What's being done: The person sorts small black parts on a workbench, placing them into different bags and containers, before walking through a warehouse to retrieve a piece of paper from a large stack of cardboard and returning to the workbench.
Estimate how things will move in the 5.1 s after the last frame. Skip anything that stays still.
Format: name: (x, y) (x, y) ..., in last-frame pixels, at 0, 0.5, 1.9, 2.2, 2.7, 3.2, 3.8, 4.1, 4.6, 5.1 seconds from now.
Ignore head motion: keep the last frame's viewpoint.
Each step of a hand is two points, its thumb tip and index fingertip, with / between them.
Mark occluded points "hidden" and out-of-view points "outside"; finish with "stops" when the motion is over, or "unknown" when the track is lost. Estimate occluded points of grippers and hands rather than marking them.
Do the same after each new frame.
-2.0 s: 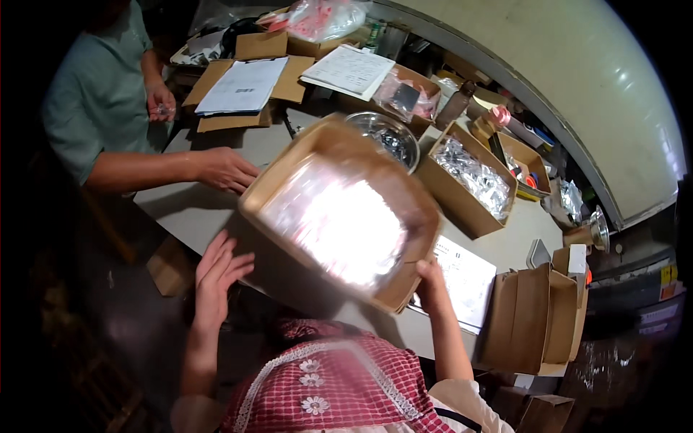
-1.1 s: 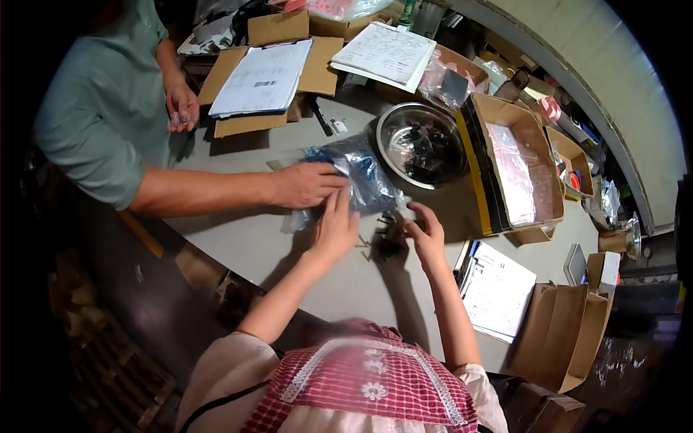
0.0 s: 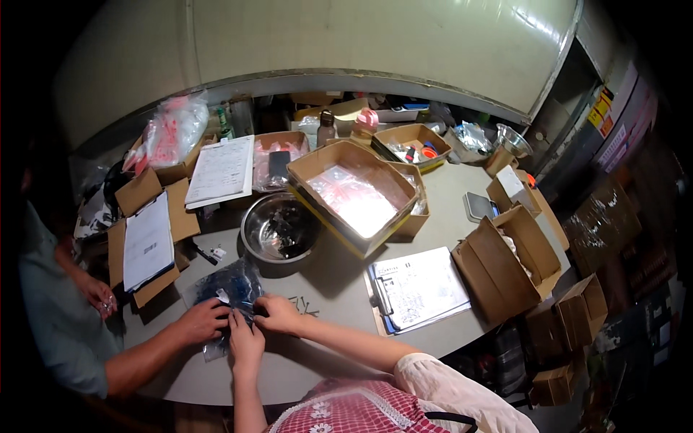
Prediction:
clear plastic bag with blue print: (224, 298) (219, 298) (216, 304) (226, 306) (235, 303) (229, 309) (223, 306) (219, 297) (241, 293) (244, 286)
heap of black screws: hidden hidden hidden (231, 309) (235, 300) (230, 305) (221, 299) (228, 294) (240, 285) (242, 285)
left hand: (253, 323)/(234, 307) (234, 318)/(229, 315) (245, 310)/(242, 317) (253, 336)/(250, 339) (264, 322)/(261, 323) (297, 374)/(289, 362) (264, 362)/(237, 353) (251, 347)/(219, 346) (229, 339)/(207, 325) (262, 330)/(238, 318)
right hand: (257, 317)/(259, 308) (229, 307)/(239, 294) (237, 291)/(239, 286) (232, 269)/(237, 265) (280, 315)/(284, 308) (279, 319)/(290, 316) (261, 284)/(267, 288) (245, 250)/(251, 253) (287, 258)/(287, 266) (278, 280)/(294, 285)

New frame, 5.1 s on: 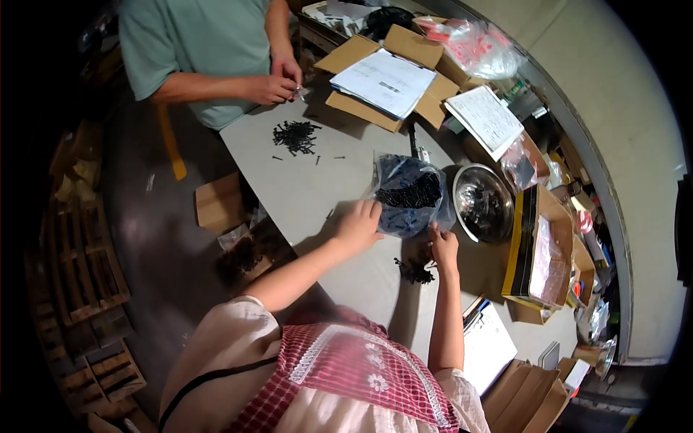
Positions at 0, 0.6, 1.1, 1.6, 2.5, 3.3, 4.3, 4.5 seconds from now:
clear plastic bag with blue print: (409, 195) (406, 184) (410, 189) (407, 194) (414, 190) (399, 220) (435, 169) (408, 167)
heap of black screws: (409, 193) (393, 185) (377, 176) (362, 180) (377, 177) (379, 206) (379, 179) (379, 179)
left hand: (381, 234)/(379, 206) (377, 208)/(370, 206) (362, 221)/(362, 212) (326, 217)/(319, 184) (373, 240)/(361, 195) (449, 187)/(442, 182) (425, 127)/(423, 133) (382, 141)/(382, 146)
right hand: (431, 223)/(431, 239) (454, 160)/(449, 182) (463, 175)/(456, 191) (458, 179)/(449, 194) (462, 180)/(460, 196) (450, 216)/(436, 216) (474, 189)/(452, 180) (431, 195)/(417, 194)

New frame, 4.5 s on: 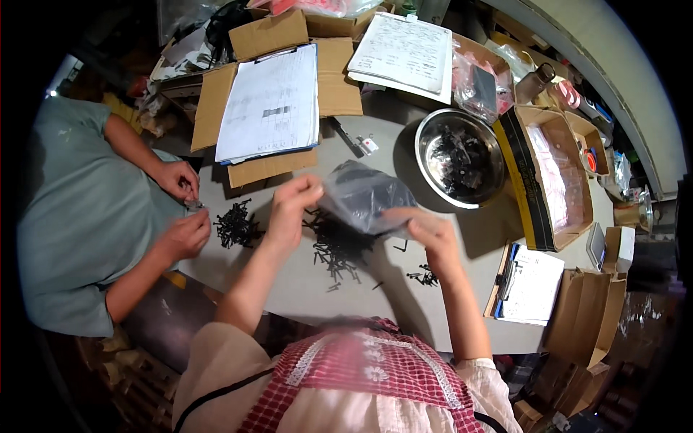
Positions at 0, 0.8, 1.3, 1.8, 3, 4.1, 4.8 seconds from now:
clear plastic bag with blue print: (366, 199) (362, 208) (363, 205) (371, 220) (360, 225) (363, 231) (362, 234)
left hand: (318, 188)/(323, 192) (301, 194)/(306, 192) (322, 167)/(329, 176) (302, 199)/(303, 198) (338, 181)/(334, 184) (331, 178)/(329, 197) (322, 209)/(306, 216)
right hand: (411, 224)/(393, 219) (419, 223)/(414, 216) (413, 205)/(421, 222) (416, 212)/(423, 216) (406, 214)/(409, 209) (417, 208)/(417, 212) (413, 203)/(416, 207)

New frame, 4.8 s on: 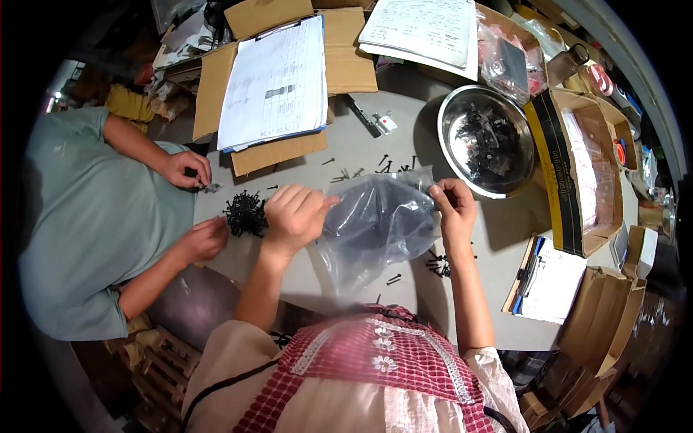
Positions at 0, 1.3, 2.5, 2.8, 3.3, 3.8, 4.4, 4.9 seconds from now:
clear plastic bag with blue print: (377, 225) (345, 218) (311, 315) (304, 372) (314, 397) (288, 399) (305, 409) (316, 410)
stool with worn wooden seat: hidden hidden (301, 301) (301, 301) (301, 301) (327, 291) (401, 299) (426, 300)
left hand: (333, 198)/(316, 207) (283, 209)/(283, 195) (227, 337)/(244, 334) (269, 419)/(276, 398) (308, 400)/(311, 394) (288, 400)/(288, 395) (301, 407)/(305, 405) (312, 409)/(316, 408)
right hand: (434, 190)/(438, 194) (396, 238)/(432, 193) (409, 244)/(417, 251) (308, 308)/(312, 315) (311, 395)/(303, 393) (304, 325)/(294, 303) (335, 344)/(336, 317) (316, 238)/(316, 227)

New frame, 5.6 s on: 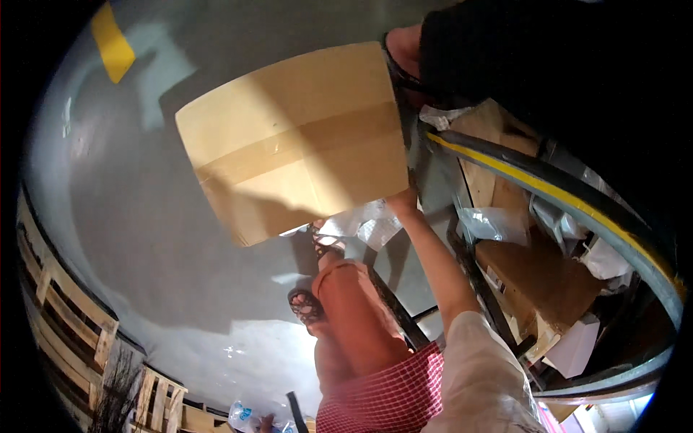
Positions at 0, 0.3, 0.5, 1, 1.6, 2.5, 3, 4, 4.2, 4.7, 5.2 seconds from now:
clear plastic bag with blue print: (254, 419) (238, 407) (238, 408) (241, 421) (201, 358) (339, 319) (371, 227) (357, 221) stops
stool with worn wooden seat: (455, 314) (455, 314) (455, 314) (455, 314) (456, 329) (487, 396) stops
left hand: (261, 416)/(271, 412) (251, 411)/(254, 403) (248, 405)/(241, 399) outside/(250, 431) outside/(236, 431) outside/(437, 429) (476, 425)/(450, 404) (575, 394)/(579, 391) (581, 388)/(586, 385) (585, 382)/(592, 378) (587, 378)/(593, 374)
right hand: (384, 180)/(389, 167) (402, 153)/(406, 154) (396, 168)/(399, 167) (318, 337)/(317, 326) (467, 361)/(462, 355) (558, 384)/(571, 379) (558, 391)/(570, 384) (553, 388)/(557, 387) (562, 384)/(564, 383) (635, 342)/(640, 337) (632, 345)/(633, 340)

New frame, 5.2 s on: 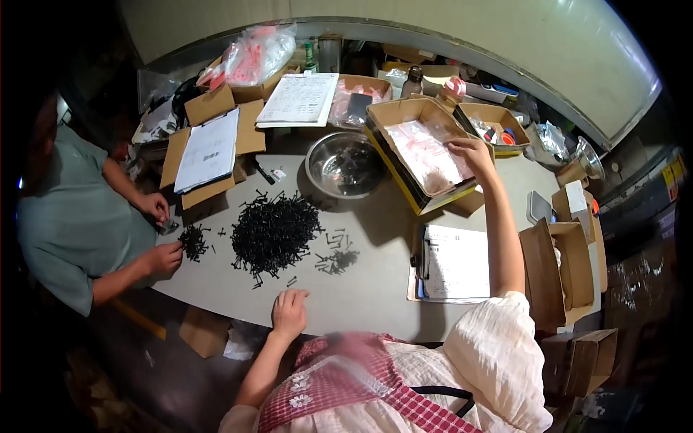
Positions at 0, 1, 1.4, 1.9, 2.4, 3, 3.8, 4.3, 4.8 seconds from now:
small clear zip bag: hidden (334, 267) hidden hidden hidden outside outside (113, 418) (80, 366)
left hand: (300, 304)/(307, 295) (330, 276)/(328, 263) (334, 277)/(328, 259) (335, 290)/(330, 304) (338, 317)/(342, 326) outside/(264, 430) outside (117, 420)/(117, 416) (80, 367)/(81, 366)
right hand: (450, 147)/(448, 143) (338, 263)/(340, 255) (331, 281)/(325, 272) (326, 299)/(323, 296) (326, 319)/(329, 322) outside outside (107, 416)/(105, 417) (78, 361)/(78, 362)

